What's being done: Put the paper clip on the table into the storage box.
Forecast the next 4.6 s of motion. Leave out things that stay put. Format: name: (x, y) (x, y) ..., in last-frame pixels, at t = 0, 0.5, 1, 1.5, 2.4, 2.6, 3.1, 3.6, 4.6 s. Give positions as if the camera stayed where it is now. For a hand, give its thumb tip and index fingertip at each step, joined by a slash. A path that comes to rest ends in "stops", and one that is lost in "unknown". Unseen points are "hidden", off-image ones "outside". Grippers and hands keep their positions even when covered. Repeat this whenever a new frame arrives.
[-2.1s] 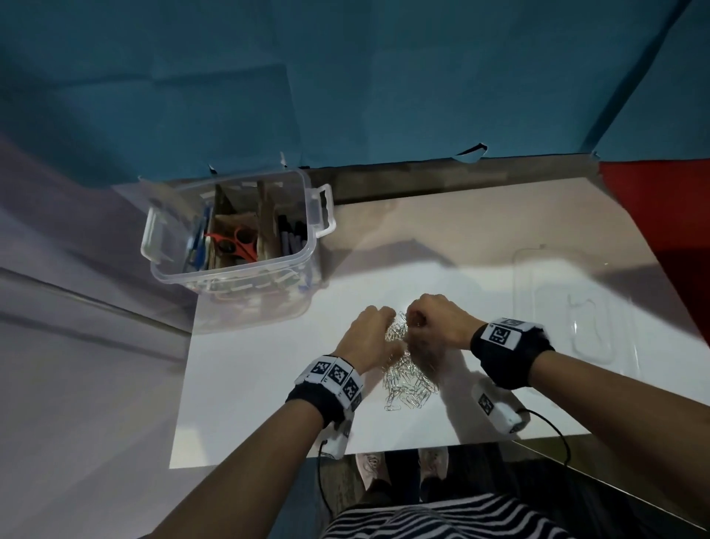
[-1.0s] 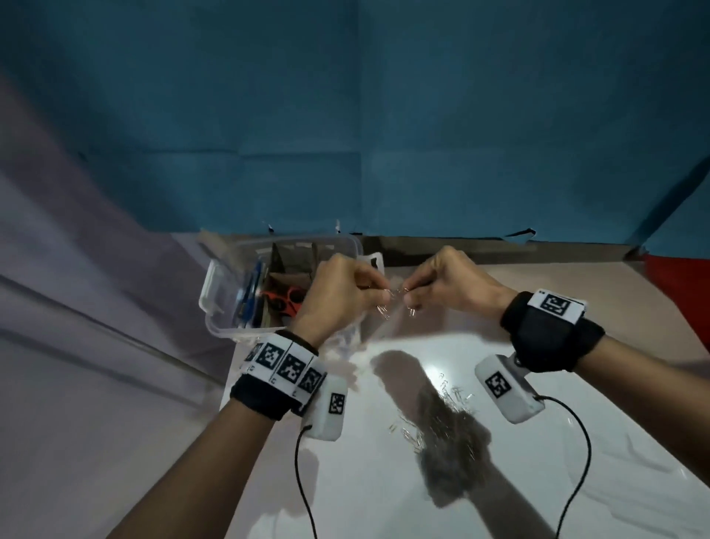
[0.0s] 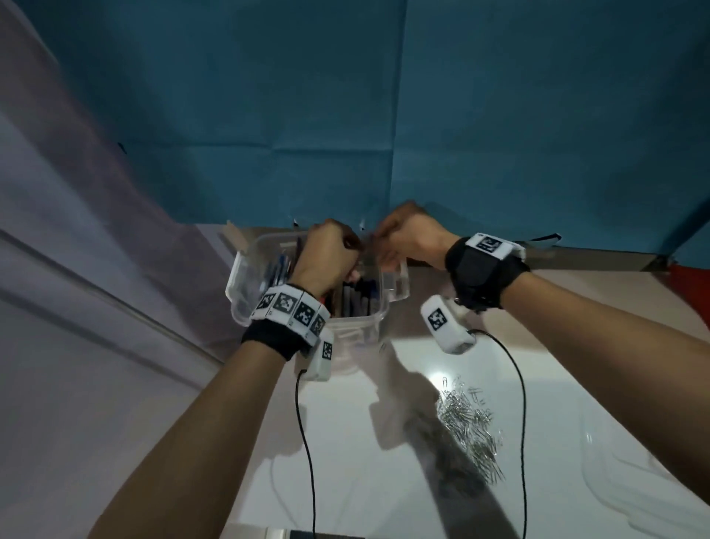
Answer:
small bunch of silver paper clips: hidden hidden hidden hidden (452, 388) (458, 368) (400, 280) hidden hidden
left hand: (352, 252)/(360, 260) (374, 369)/(384, 361) (402, 413)/(424, 381) (424, 411)/(427, 404) (434, 394)/(438, 399) (442, 378)/(443, 377) (382, 282)/(382, 274) (320, 239)/(309, 240) (406, 254)/(413, 252)
right hand: (378, 253)/(377, 255) (462, 365)/(465, 372) (477, 422)/(452, 407) (483, 414)/(464, 403) (474, 391)/(463, 389) (472, 367)/(468, 362) (419, 285)/(419, 283) (322, 233)/(325, 231) (422, 260)/(431, 276)

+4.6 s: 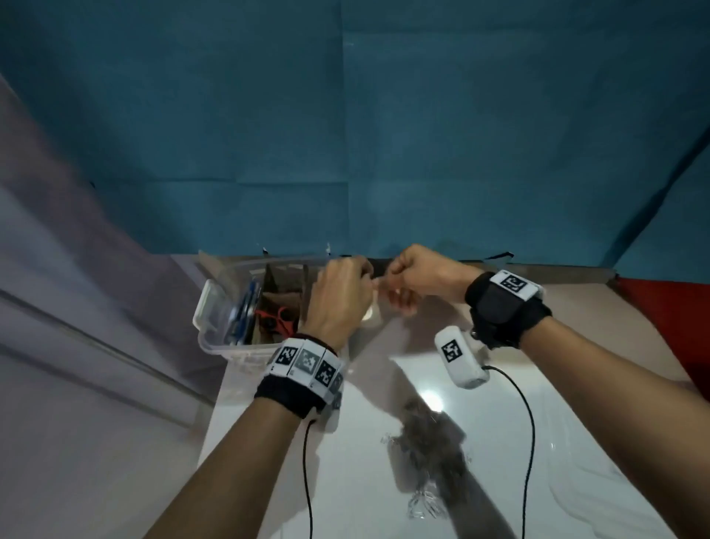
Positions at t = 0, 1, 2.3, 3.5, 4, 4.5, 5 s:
pile of silver paper clips: (430, 456) (430, 456) (433, 482) (431, 453) (431, 453) (431, 453) (434, 485)
left hand: (363, 279)/(371, 277) (397, 426)/(405, 405) (428, 475)/(421, 449) (311, 283)/(309, 272) (272, 271)/(284, 266) (385, 341)/(389, 348) (416, 455)/(424, 443)
right hand: (379, 284)/(388, 299) (447, 428)/(431, 425) (444, 463)/(437, 454) (345, 279)/(347, 273) (307, 270)/(302, 267) (396, 357)/(405, 367) (441, 458)/(435, 451)

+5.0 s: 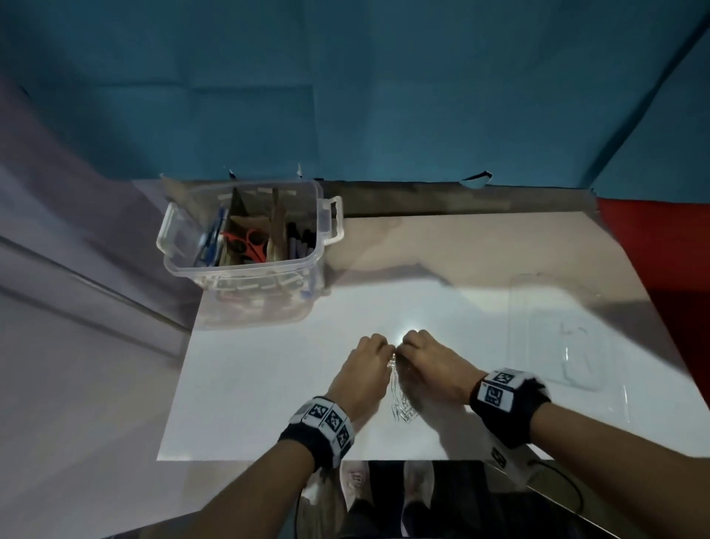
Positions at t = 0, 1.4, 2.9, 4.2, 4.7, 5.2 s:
pile of silver paper clips: (399, 389) (393, 346) (395, 343) (395, 343) (394, 358) (392, 359)
left hand: (385, 365)/(393, 356) (383, 336)/(383, 337) (270, 186)/(276, 188) (371, 334)/(375, 329) (382, 378)/(383, 359) (399, 395)/(392, 343)
right hand: (407, 367)/(403, 362) (414, 325)/(409, 323) (301, 179)/(304, 183) (420, 341)/(417, 348) (426, 365)/(424, 365) (404, 398)/(406, 357)

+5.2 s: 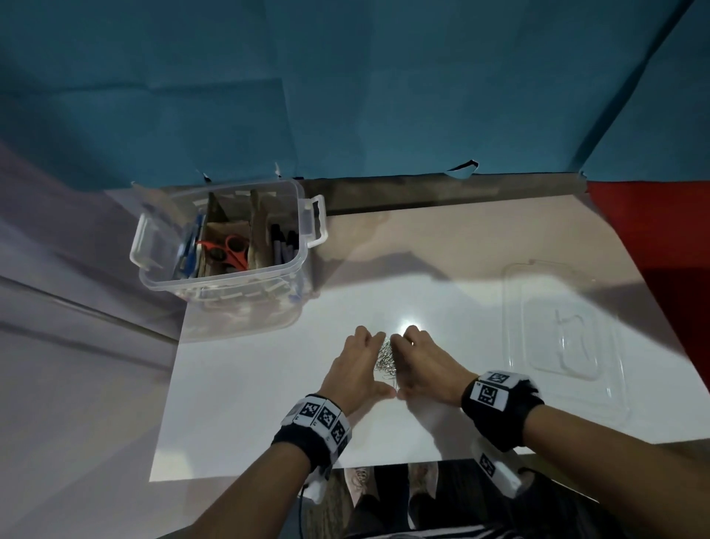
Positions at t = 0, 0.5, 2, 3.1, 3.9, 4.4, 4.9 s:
pile of silver paper clips: (386, 360) (389, 355) (384, 350) (384, 350) (388, 355) (393, 346) (391, 338)
left hand: (395, 397)/(384, 344) (382, 362)/(384, 368) (226, 193)/(219, 202) (370, 338)/(366, 331) (394, 369)/(385, 360) (372, 349)/(380, 352) (361, 298)/(365, 297)
right hand: (400, 400)/(400, 357) (402, 358)/(397, 362) (233, 181)/(231, 176) (397, 330)/(399, 332) (406, 362)/(403, 361) (406, 342)/(396, 345) (377, 284)/(375, 285)

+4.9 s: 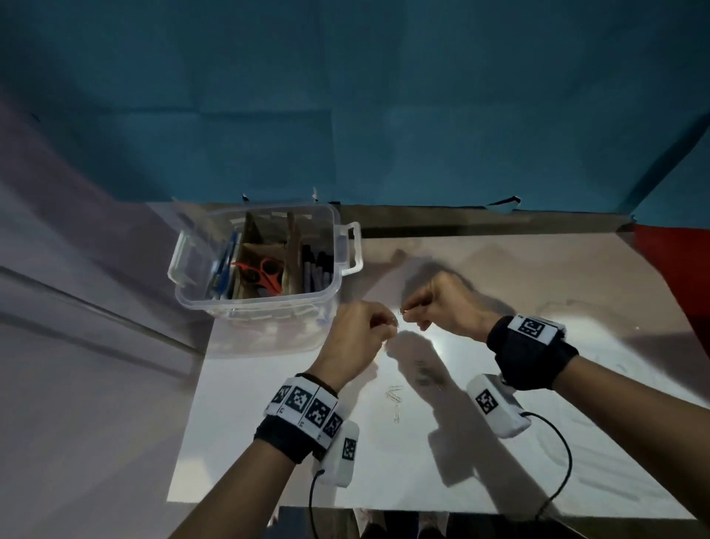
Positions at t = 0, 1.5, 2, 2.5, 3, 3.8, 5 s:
pile of silver paper clips: (422, 376) (422, 376) (415, 383) (410, 389) (407, 387) (402, 383) (402, 383)
small bunch of silver paper clips: hidden hidden hidden hidden (409, 376) (380, 314) hidden
left hand: (392, 330)/(396, 330) (346, 257)/(339, 266) (398, 413)/(394, 398) (403, 396)/(393, 402) (407, 389)/(412, 393) (364, 314)/(371, 316) (356, 296)/(356, 307)
right hand: (407, 316)/(406, 316) (352, 247)/(371, 268) (429, 383)/(421, 391) (421, 388)/(416, 392) (413, 385)/(411, 387) (392, 307)/(394, 312) (367, 298)/(373, 311)

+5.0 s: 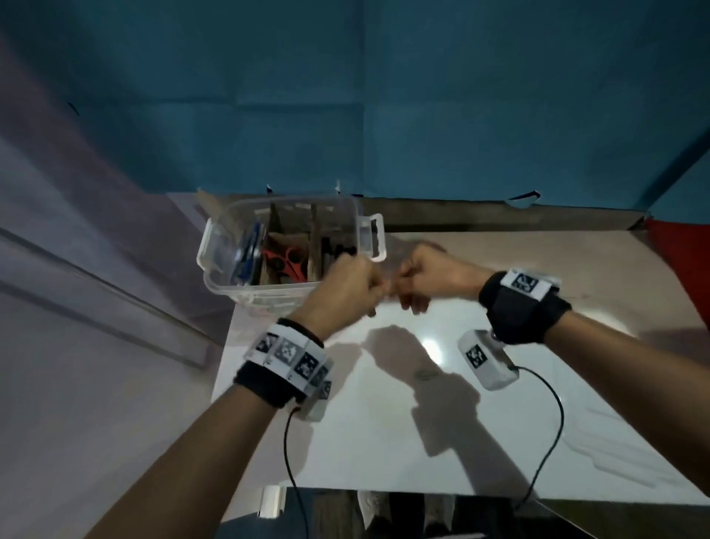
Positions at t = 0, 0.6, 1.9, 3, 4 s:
left hand: (384, 285)/(384, 296) (362, 341)/(361, 305) (425, 380)/(422, 385) (422, 382)/(418, 391) (413, 385)/(412, 396)
right hand: (394, 287)/(399, 300) (429, 379)/(427, 383) (430, 382)/(430, 392) (435, 385)/(432, 393) (442, 379)/(448, 399)

